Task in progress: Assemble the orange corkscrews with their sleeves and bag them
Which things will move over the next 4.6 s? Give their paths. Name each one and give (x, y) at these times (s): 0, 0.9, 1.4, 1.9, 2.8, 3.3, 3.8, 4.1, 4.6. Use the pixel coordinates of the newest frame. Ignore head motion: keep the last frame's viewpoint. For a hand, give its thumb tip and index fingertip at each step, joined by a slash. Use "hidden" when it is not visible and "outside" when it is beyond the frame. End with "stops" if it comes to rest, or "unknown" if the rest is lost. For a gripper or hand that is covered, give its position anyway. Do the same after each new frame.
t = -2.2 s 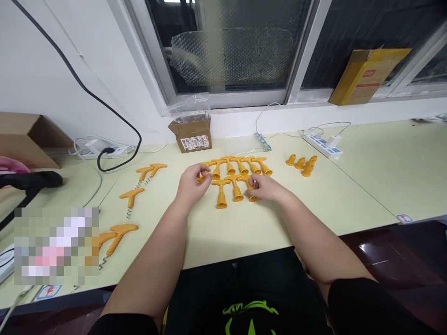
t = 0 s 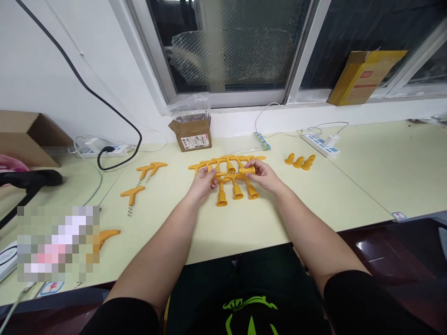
orange T-handle corkscrew: (214, 176) (220, 177) (226, 181) (219, 176) (224, 185) (220, 180) (227, 186) (262, 153) (264, 182)
orange flared plastic sleeve: (247, 170) (244, 174) (245, 181) (243, 174) (245, 184) (242, 178) (252, 191) (268, 172) (271, 194)
left hand: (220, 167)/(211, 170) (231, 177)/(221, 175) (239, 188)/(223, 184) (233, 178)/(218, 176) (239, 188)/(222, 188) (234, 179)/(219, 180) (238, 188)/(226, 179) (225, 176)/(218, 170) (174, 172)/(170, 169)
right hand: (246, 175)/(247, 168) (240, 180)/(239, 174) (240, 172)/(245, 181) (239, 181)/(241, 172) (239, 175)/(244, 185) (241, 177)/(243, 181) (245, 185)/(246, 185) (268, 172)/(272, 168) (269, 191)/(274, 189)

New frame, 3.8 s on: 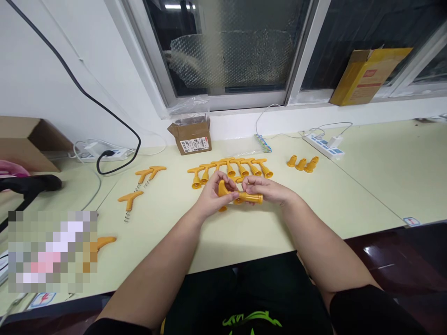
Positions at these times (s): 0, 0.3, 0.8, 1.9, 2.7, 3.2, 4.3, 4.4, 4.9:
orange T-handle corkscrew: (226, 192) (263, 157) (266, 186) (263, 186) (263, 186) (263, 186) (263, 186) hidden hidden
orange flared plastic sleeve: (251, 198) (269, 177) (271, 201) (266, 201) stops
orange T-handle corkscrew: (130, 200) (130, 200) (130, 200) (191, 204) (209, 183) (206, 184) (211, 181) (211, 180) (216, 183)
orange flared plastic sleeve: (301, 165) (301, 165) (301, 165) (305, 160) (271, 177) (266, 181) (250, 172) (249, 173) (240, 181)
left hand: (238, 194)/(225, 183) (225, 180)/(218, 174) (173, 177)/(169, 173) (192, 200)/(192, 199) (214, 175)/(210, 178) (213, 177)/(208, 177) (220, 180)/(211, 178) (221, 181)/(212, 178) (229, 185)/(219, 182)
right hand: (246, 190)/(247, 190) (270, 176)/(273, 172) (271, 196)/(277, 193) (296, 162)/(301, 163) (270, 184)/(269, 184) (261, 189)/(263, 184) (252, 177)/(250, 169) (251, 178)/(251, 171) (239, 186)/(240, 179)

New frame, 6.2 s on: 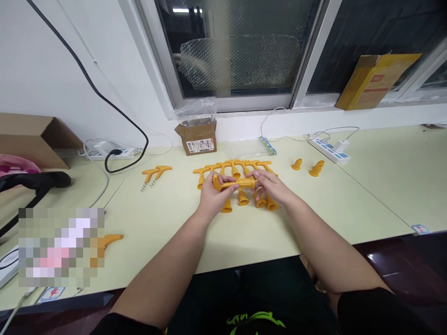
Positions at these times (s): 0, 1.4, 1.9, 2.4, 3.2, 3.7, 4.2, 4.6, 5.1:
orange T-handle corkscrew: (221, 185) (228, 193) (227, 188) (222, 185) (222, 186) (227, 193) (216, 172) (209, 192) (212, 192)
orange flared plastic sleeve: (246, 183) (248, 191) (247, 187) (247, 185) (250, 183) (251, 186) (240, 186) (209, 213) (213, 210)
left hand: (238, 185)/(220, 184) (240, 190)/(228, 195) (234, 175)/(227, 183) (234, 179)/(227, 186) (240, 185)/(225, 186) (244, 195)/(231, 195) (223, 174)/(213, 172) (217, 195)/(209, 189) (219, 193)/(212, 187)
right hand: (252, 177)/(248, 180) (247, 184)/(252, 191) (245, 191)/(241, 188) (244, 185)/(245, 189) (245, 187)/(245, 183) (247, 184)/(252, 187) (252, 181)/(247, 181) (268, 166)/(270, 166) (300, 160)/(302, 158)

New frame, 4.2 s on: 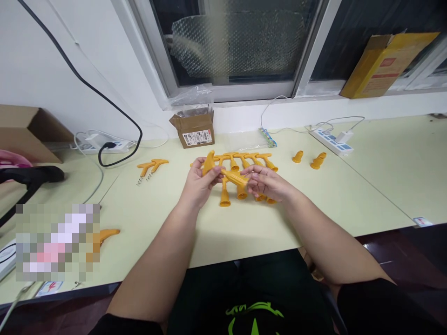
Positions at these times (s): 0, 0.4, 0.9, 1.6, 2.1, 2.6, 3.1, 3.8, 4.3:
orange T-handle corkscrew: (212, 166) (207, 186) (210, 186) stops
orange flared plastic sleeve: (237, 180) (206, 207) (211, 204) stops
orange T-handle corkscrew: (100, 237) (100, 237) (100, 237) (98, 241) (133, 217) (210, 168) (220, 171) (224, 173) (226, 177)
orange flared plastic sleeve: (298, 157) (298, 157) (298, 157) (299, 159) (300, 151) (262, 162) (250, 168) (249, 172) (250, 177)
left hand: (220, 167)/(210, 165) (215, 189)/(207, 183) (217, 187)/(210, 181) (112, 239)/(109, 231) (151, 206)/(149, 202) (212, 160)/(208, 168) (223, 168)/(217, 173) (232, 177)/(226, 176) (233, 183)/(227, 179)
right hand: (250, 175)/(246, 175) (268, 158)/(270, 159) (301, 153)/(303, 150) (299, 158)/(298, 153) (294, 153)/(293, 144) (257, 167)/(257, 161) (251, 176)/(251, 168) (249, 180)/(249, 171) (252, 168)/(246, 177)

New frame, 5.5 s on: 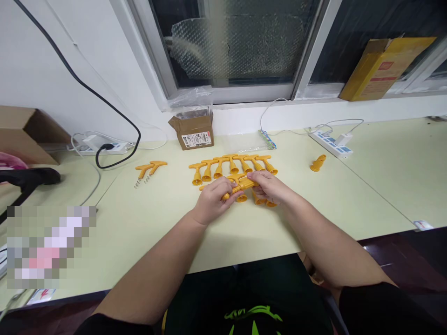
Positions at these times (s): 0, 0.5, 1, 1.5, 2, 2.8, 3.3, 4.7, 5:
orange T-handle corkscrew: (229, 192) (223, 186) (237, 199) (220, 186) (223, 188) (221, 185) (221, 186) (215, 182) (218, 187)
left hand: (240, 196)/(228, 199) (241, 187)/(225, 183) (244, 202)/(248, 204) (237, 188)/(232, 188) (235, 186)/(228, 190) (236, 183)/(231, 187) (230, 177)/(226, 181) (235, 186)/(225, 184) (238, 192)/(227, 189)
right hand: (246, 174)/(258, 183) (249, 174)/(253, 181) (243, 180)/(256, 184) (247, 181)/(245, 179) (245, 180)/(246, 183) (244, 181)/(245, 187) (242, 189)/(239, 181) (240, 190)/(239, 181) (240, 188)/(242, 184)

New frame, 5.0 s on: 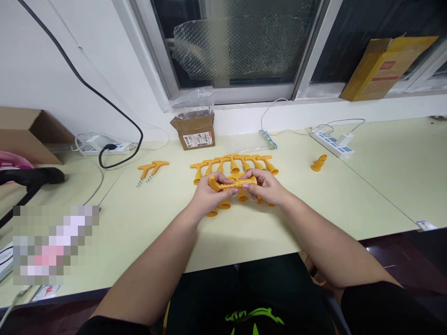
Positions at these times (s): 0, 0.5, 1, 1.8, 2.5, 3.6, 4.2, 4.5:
orange T-handle corkscrew: (219, 186) (210, 177) (186, 162) (194, 193) stops
orange flared plastic sleeve: (247, 182) (237, 176) (203, 177) (191, 214) (195, 213) stops
orange T-handle corkscrew: (158, 166) (158, 166) (158, 166) (158, 166) (158, 166) (159, 166) (171, 169) (178, 169)
orange flared plastic sleeve: (317, 166) (317, 166) (317, 166) (317, 166) (317, 166) (317, 161) (313, 160) (296, 158)
left hand: (239, 191)/(228, 188) (229, 182)/(220, 172) (195, 163)/(193, 160) (201, 202)/(196, 189) (205, 196)/(193, 193) (166, 177)/(162, 175) (176, 177)/(171, 178) (184, 177)/(175, 171)
right hand: (241, 187)/(243, 183) (241, 189)/(240, 180) (252, 175)/(252, 172) (257, 172)/(256, 169) (268, 164)/(269, 163) (313, 162)/(320, 158) (305, 166)/(307, 162) (292, 159)/(292, 156)

